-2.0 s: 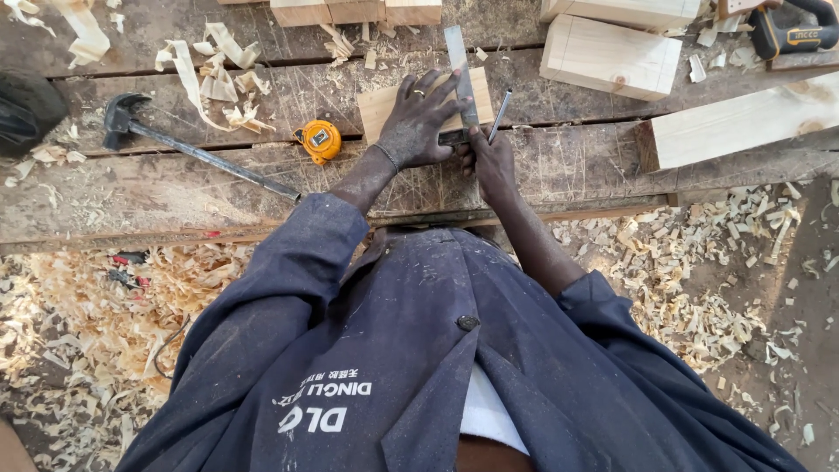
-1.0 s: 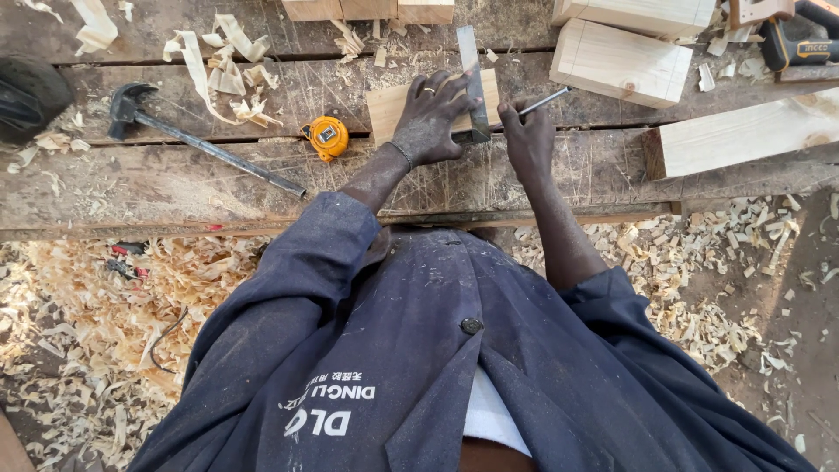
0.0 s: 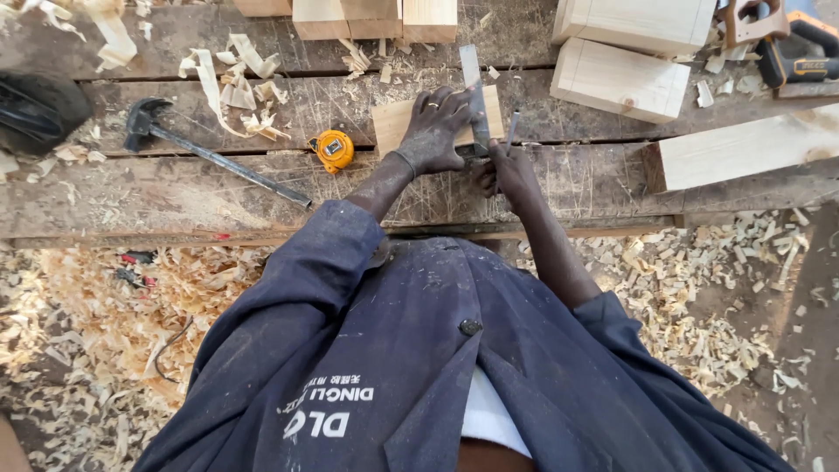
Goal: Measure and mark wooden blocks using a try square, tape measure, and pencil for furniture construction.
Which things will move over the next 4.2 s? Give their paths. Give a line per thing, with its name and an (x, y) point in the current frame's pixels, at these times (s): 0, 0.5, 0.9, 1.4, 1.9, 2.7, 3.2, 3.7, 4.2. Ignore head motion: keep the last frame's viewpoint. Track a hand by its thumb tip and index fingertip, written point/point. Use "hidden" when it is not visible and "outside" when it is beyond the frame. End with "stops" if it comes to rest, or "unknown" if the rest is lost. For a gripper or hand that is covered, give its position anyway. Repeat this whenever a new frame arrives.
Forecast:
short pale wooden block: (438, 122) (443, 131) (447, 152) (448, 152) (446, 152) (447, 154) (447, 153) (445, 153) (444, 169)
steel try square with black handle: (476, 106) (519, 110) (489, 113) (486, 118) (485, 116) (485, 118) (486, 116) (485, 115) (513, 138)
thin striped pencil: (510, 136) (542, 158) (520, 159) (535, 160) (572, 161) (540, 161) (547, 85) (525, 154) (525, 200)
left hand: (460, 162)/(477, 116) (456, 160)/(470, 106) (492, 171)/(490, 117) (478, 181)/(479, 161) (479, 181)/(498, 152) (479, 178)/(491, 155) (478, 180)/(485, 158) (477, 181)/(487, 155) (461, 178)/(470, 158)
right hand: (493, 142)/(482, 161) (518, 160)/(510, 169) (499, 163)/(492, 174) (518, 162)/(505, 171) (570, 147)/(542, 153) (521, 152)/(514, 160) (517, 92)/(516, 102) (512, 165)/(499, 176) (513, 188)/(499, 184)

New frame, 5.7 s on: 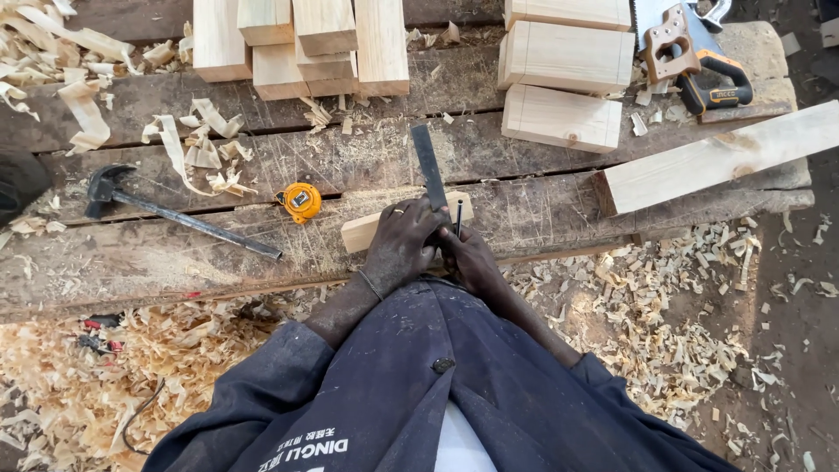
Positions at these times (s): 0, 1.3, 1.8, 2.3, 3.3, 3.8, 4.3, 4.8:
steel try square with black handle: (431, 178) (447, 187) (447, 186) (448, 186) (447, 185) (442, 183) (438, 173) (435, 169)
thin striped pencil: (459, 223) (488, 231) (488, 229) (490, 228) (488, 227) (502, 209) (478, 215) (476, 212)
left hand: (436, 243)/(441, 221) (442, 252)/(456, 222) (444, 251)/(456, 220) (445, 249)/(457, 221) (446, 245)/(456, 219) (446, 244)/(453, 216) (443, 228)/(448, 204) (440, 226)/(445, 203)
right hand: (441, 226)/(445, 244) (463, 235)/(463, 241) (462, 232)/(464, 239) (462, 232)/(464, 239) (464, 231)/(463, 240) (487, 196)/(486, 194) (471, 202)/(467, 199) (463, 199)/(467, 194)

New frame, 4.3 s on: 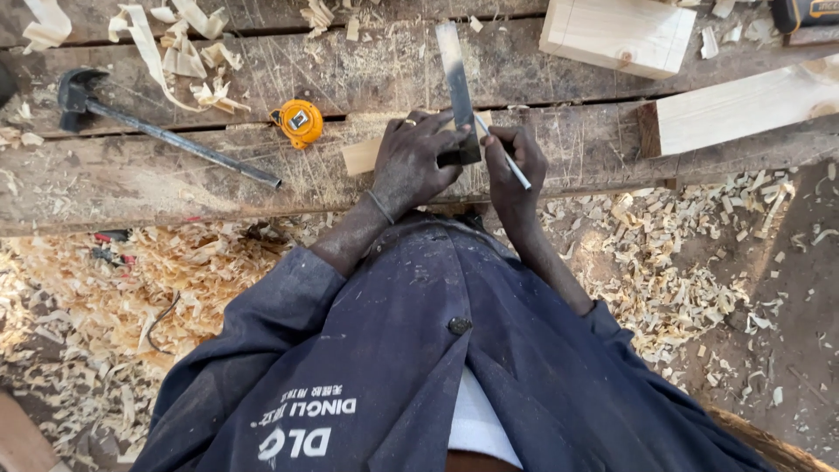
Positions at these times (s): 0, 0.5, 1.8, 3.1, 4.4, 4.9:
steel try square with black handle: (459, 96) (456, 91) (458, 93) (456, 116) (455, 112) (450, 107)
thin striped pencil: (502, 151) (501, 148) (500, 154) (495, 168) (487, 158) (531, 133)
left hand: (460, 163)/(468, 135) (457, 161)/(465, 133) (457, 160)/(466, 130) (460, 171)/(459, 109) (448, 174)/(466, 128) (446, 174)/(459, 134)
right hand: (495, 134)/(491, 130) (486, 131)/(492, 124) (489, 147)/(483, 157) (473, 161)/(461, 171) (464, 153)/(461, 165) (525, 134)/(508, 146)

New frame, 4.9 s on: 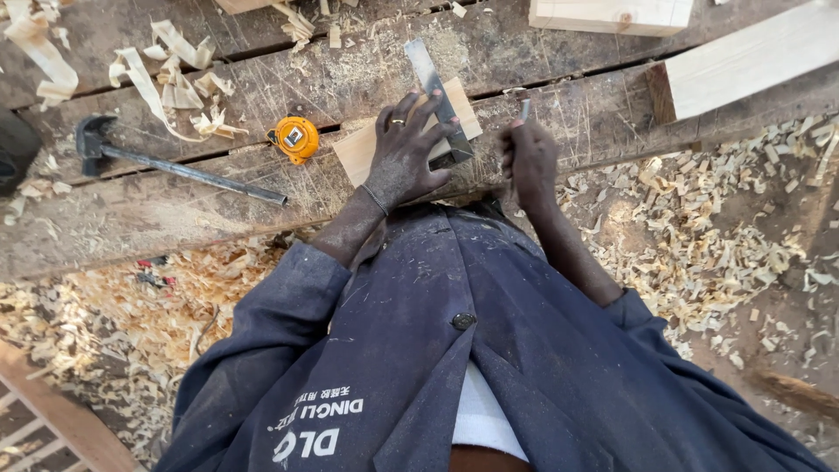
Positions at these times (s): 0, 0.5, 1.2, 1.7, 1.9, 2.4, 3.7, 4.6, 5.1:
steel try square with black handle: (439, 102) (434, 95) (438, 97) (437, 96) (438, 96) (442, 102) (520, 95) (498, 89) (446, 101)
thin striped pencil: (524, 118) (519, 93) (488, 103) (488, 115) (511, 144) (509, 165) (555, 143) (540, 141) (495, 137)
left hand: (444, 171)/(452, 129) (451, 161)/(454, 119) (449, 156)/(457, 114) (451, 158)/(455, 117) (451, 156)/(454, 117) (455, 172)/(456, 128) (484, 163)/(461, 89) (378, 200)/(360, 123) (457, 179)/(460, 117)
right hand: (518, 121)/(502, 135) (555, 67)/(494, 91) (467, 79)/(474, 87) (467, 92)/(473, 92) (480, 136)/(484, 136) (493, 164)/(493, 174) (532, 143)/(524, 155) (514, 138)/(503, 147) (473, 141)/(466, 156)

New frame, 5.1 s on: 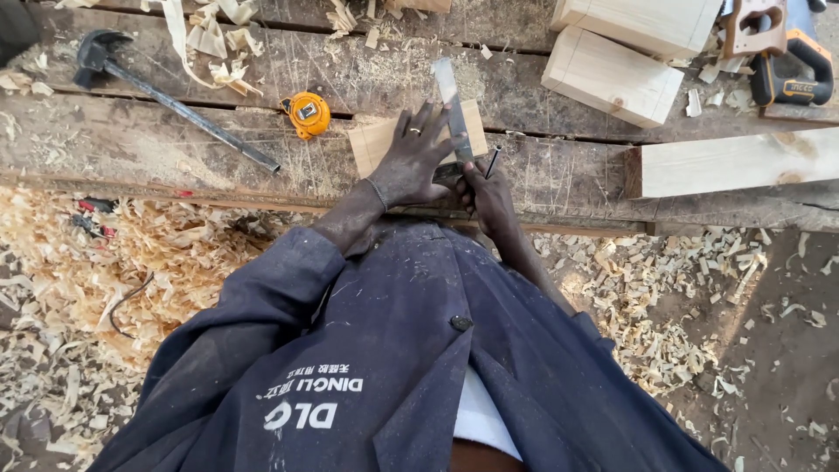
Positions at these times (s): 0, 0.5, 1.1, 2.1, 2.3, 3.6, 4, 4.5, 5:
thin striped pencil: (490, 165) (489, 168) (502, 150) (495, 165) (495, 164) (515, 146) (507, 149) (505, 146) (522, 158)
left hand: (447, 193)/(465, 138) (444, 182)/(462, 142) (442, 185)/(455, 146) (447, 184)/(466, 145) (447, 184)/(465, 145) (446, 183)/(461, 146) (451, 182)/(459, 147) (444, 178)/(451, 147) (444, 174)/(456, 147)
right hand: (470, 163)/(461, 175) (471, 166)/(461, 171) (489, 153)/(507, 120) (476, 161)/(462, 163) (475, 161)/(462, 163) (509, 127)/(495, 136) (495, 133)/(492, 150) (494, 127)/(487, 138) (492, 151)/(488, 175)

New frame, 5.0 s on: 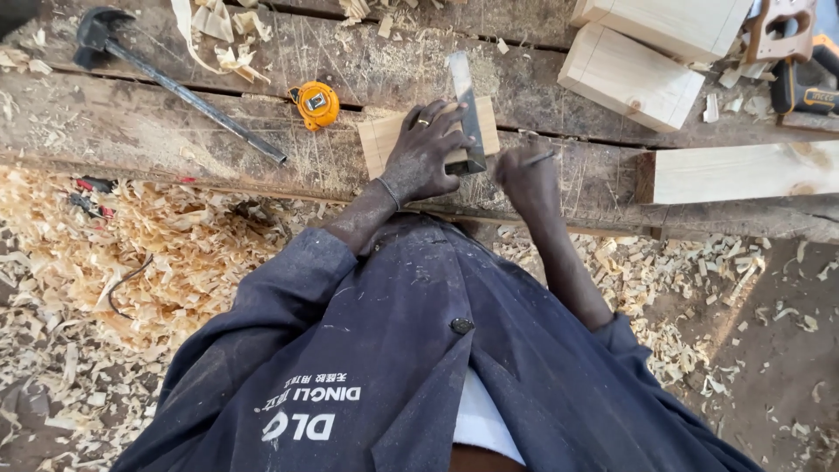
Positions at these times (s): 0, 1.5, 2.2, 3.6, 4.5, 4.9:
steel try square with black handle: (468, 114) (474, 115) (480, 121) (478, 103) stops
thin striped pencil: (535, 160) (504, 154) (505, 193) (515, 168) stops
left hand: (454, 172)/(468, 146) (459, 176)/(465, 141) (456, 154)/(457, 137) (464, 166)/(478, 149) (469, 171)/(485, 148) (472, 169)/(488, 147)
right hand: (505, 151)/(498, 175) (481, 158)/(473, 173) (491, 173)/(482, 176) (486, 157)/(483, 165) stops

